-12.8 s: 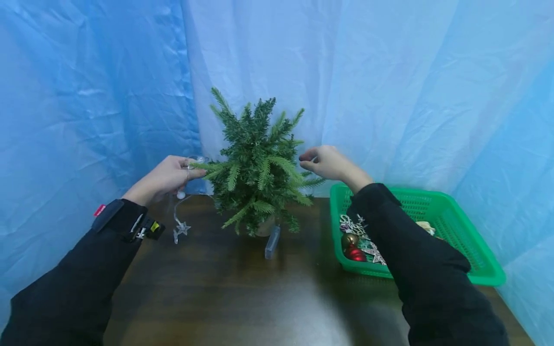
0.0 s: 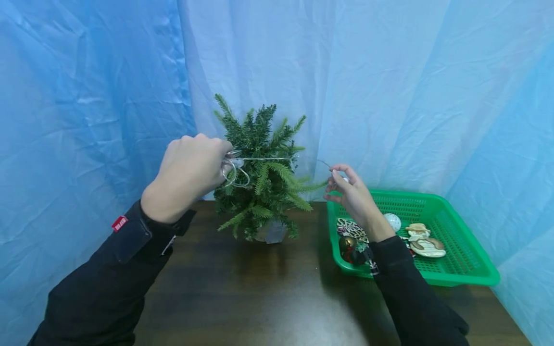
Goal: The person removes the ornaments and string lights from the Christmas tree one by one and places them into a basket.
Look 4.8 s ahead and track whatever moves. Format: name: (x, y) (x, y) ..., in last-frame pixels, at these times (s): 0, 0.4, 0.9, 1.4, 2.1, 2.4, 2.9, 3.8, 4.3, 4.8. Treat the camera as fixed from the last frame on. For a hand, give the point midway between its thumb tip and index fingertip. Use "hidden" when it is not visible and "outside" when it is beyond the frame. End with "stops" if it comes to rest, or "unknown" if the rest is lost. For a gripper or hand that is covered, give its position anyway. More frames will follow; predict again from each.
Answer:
star and ball string lights: (235, 166) (228, 173) (226, 173) (222, 172) (236, 191) (255, 209) (282, 238) (290, 255) (284, 250) (282, 244)
left hand: (218, 164) (207, 173) (203, 174) (208, 173) (232, 187) (260, 201) (292, 231) (296, 251) (286, 247) (278, 243)
right hand: (329, 172) (328, 171) (323, 170) (322, 175) (324, 179) (325, 182) (327, 189) (324, 231) (308, 225) (308, 230)

